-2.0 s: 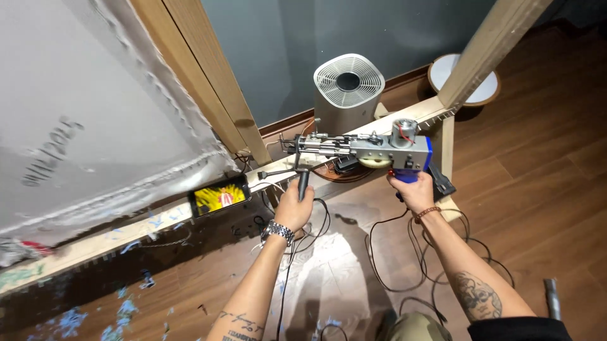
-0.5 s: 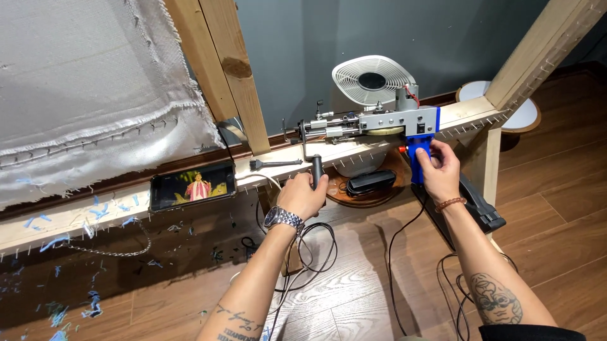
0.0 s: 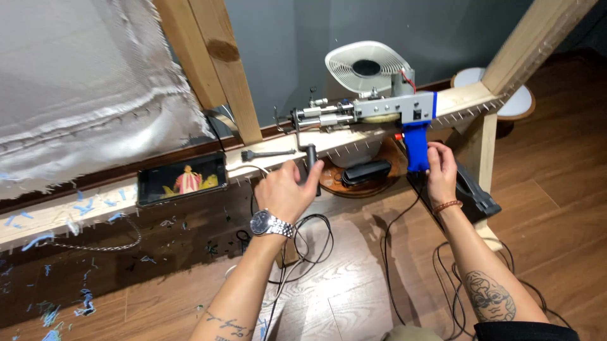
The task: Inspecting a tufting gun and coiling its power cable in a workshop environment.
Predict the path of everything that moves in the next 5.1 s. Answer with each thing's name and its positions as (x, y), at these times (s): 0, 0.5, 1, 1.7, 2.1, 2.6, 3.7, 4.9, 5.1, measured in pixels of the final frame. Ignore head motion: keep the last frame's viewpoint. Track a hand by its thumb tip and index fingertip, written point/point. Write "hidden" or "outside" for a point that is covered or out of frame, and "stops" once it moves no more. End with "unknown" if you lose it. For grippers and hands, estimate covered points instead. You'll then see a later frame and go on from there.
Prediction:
black power cable: (446, 279) (487, 297) (498, 300) (488, 305) (470, 299) (428, 272) (422, 260) (414, 290) (405, 279)
left hand: (325, 164)/(300, 187) (362, 232)/(346, 241) (357, 273)/(367, 263) (377, 227)/(378, 247) (404, 246)/(399, 262) (381, 214)/(370, 247) (380, 215)/(369, 241) (401, 242)/(403, 263) (396, 227)/(385, 248)
right hand: (431, 148)/(430, 144) (387, 301)/(396, 300) (393, 271)/(380, 265) (397, 274)/(392, 274) (403, 288)/(396, 277) (403, 229)/(408, 240) (437, 226)/(429, 216) (401, 262)/(396, 256) (404, 253)/(406, 225)

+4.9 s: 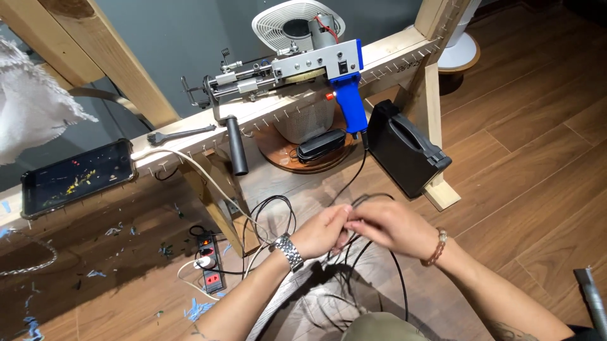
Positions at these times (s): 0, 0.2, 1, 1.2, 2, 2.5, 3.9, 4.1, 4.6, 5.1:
black power cable: (360, 256) (348, 246) (340, 204) (331, 197) (356, 229) (349, 220) (326, 190) (341, 224) (347, 203) (354, 203)
left hand: (350, 208)/(355, 229) (342, 194)/(333, 217) (292, 155)/(290, 178) (272, 144)/(273, 169) (340, 191)/(347, 204) (316, 170)/(310, 202) (288, 156)/(298, 175) (324, 175)/(331, 192) (317, 171)/(313, 196) (318, 167)/(307, 192)
right hand: (349, 229)/(345, 224) (354, 219)/(353, 190) (396, 207)/(399, 202) (426, 212)/(429, 212) (383, 189)/(375, 190) (364, 205)/(360, 191) (390, 267)/(391, 277) (370, 230)/(358, 231) (374, 188)/(374, 179) (383, 189)/(382, 185)

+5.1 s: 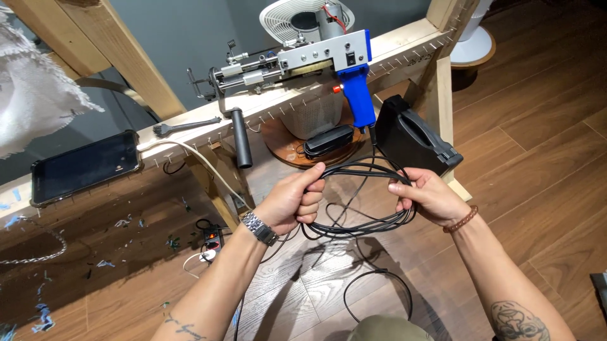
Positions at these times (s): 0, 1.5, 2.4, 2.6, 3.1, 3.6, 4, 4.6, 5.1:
black power cable: (358, 201) (355, 200) (325, 191) (347, 199) (359, 196) (359, 196) (357, 192) (348, 188) (323, 179)
left hand: (322, 163)/(311, 188) (350, 189)/(352, 211) (296, 152)/(285, 181) (309, 156)/(298, 183) (319, 156)/(311, 185) (319, 166)/(322, 191) (315, 167)/(319, 193) (309, 163)/(315, 191) (267, 140)/(281, 167)
right hand: (389, 186)/(388, 183) (362, 213)/(364, 191) (454, 181)/(449, 179) (451, 178)/(441, 171) (375, 193)/(376, 188) (418, 184)/(377, 183) (388, 203)/(384, 194) (375, 211)/(379, 219) (436, 224)/(448, 235)

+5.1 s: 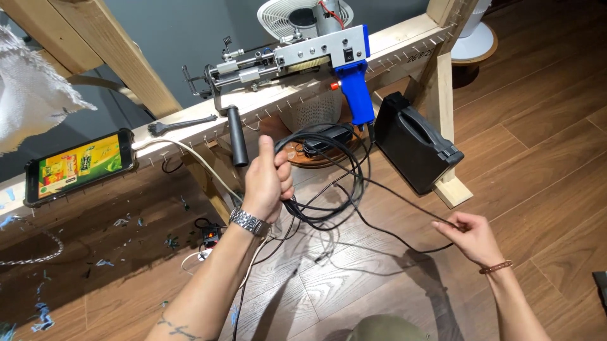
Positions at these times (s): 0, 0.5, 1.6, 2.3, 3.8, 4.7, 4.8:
black power cable: (321, 176) (316, 161) (357, 193) (331, 205) (344, 214) (339, 196) (341, 196)
left hand: (263, 136)/(277, 164) (257, 124)/(265, 151) (294, 161)/(306, 181) (311, 154)/(321, 177) (315, 166)/(310, 193) (301, 154)/(310, 176) (304, 155)/(312, 178)
right hand: (434, 222)/(447, 233) (420, 256)/(424, 253) (382, 204)/(351, 194) (340, 202)/(333, 180) (349, 207)/(351, 213) (360, 180)/(368, 179) (364, 182)/(371, 184)

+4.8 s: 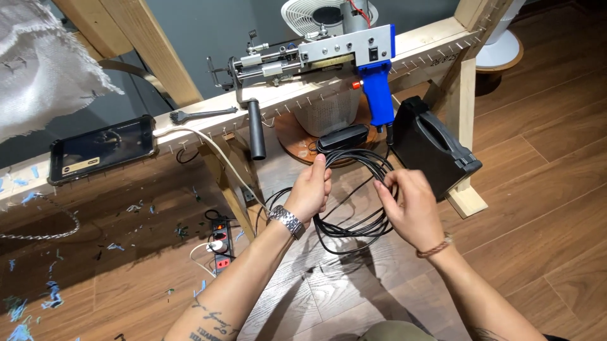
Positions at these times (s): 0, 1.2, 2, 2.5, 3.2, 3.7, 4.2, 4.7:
black power cable: (355, 197) (369, 196) (360, 185) (371, 171) (372, 35) (373, 60) (375, 66) (375, 66)
left hand: (319, 153)/(326, 177) (325, 142)/(314, 174) (331, 142)/(321, 173) (363, 139)/(352, 142) (336, 8)/outside (335, 6)/(334, 28) (333, 123)/(318, 147) (246, 262)/(237, 265)
right hand: (379, 184)/(386, 187) (411, 197)/(402, 206) (377, 207)/(370, 190) (401, 141)/(392, 138) outside (381, 23)/(380, 22) (443, 81)/(438, 83) (329, 197)/(325, 194)

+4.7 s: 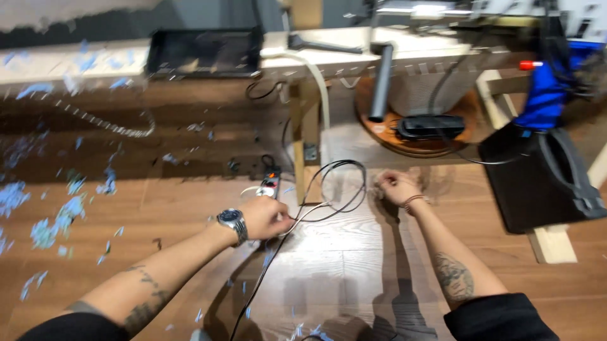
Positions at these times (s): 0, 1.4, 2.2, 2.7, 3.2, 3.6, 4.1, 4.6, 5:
left hand: (292, 224)/(282, 223) (59, 280)/(59, 281) outside outside (112, 148)/(110, 143) (213, 74)/(202, 56) (281, 134)/(278, 132) (267, 124)/(264, 120) (258, 129)/(256, 127)
right hand: (384, 185)/(381, 181) (205, 193)/(209, 190) (174, 198)/(186, 194) (165, 191)/(175, 189) (122, 143)/(123, 141) (261, 41)/(268, 37) (350, 31)/(355, 27) (269, 70)/(262, 50) (267, 71)/(260, 51)

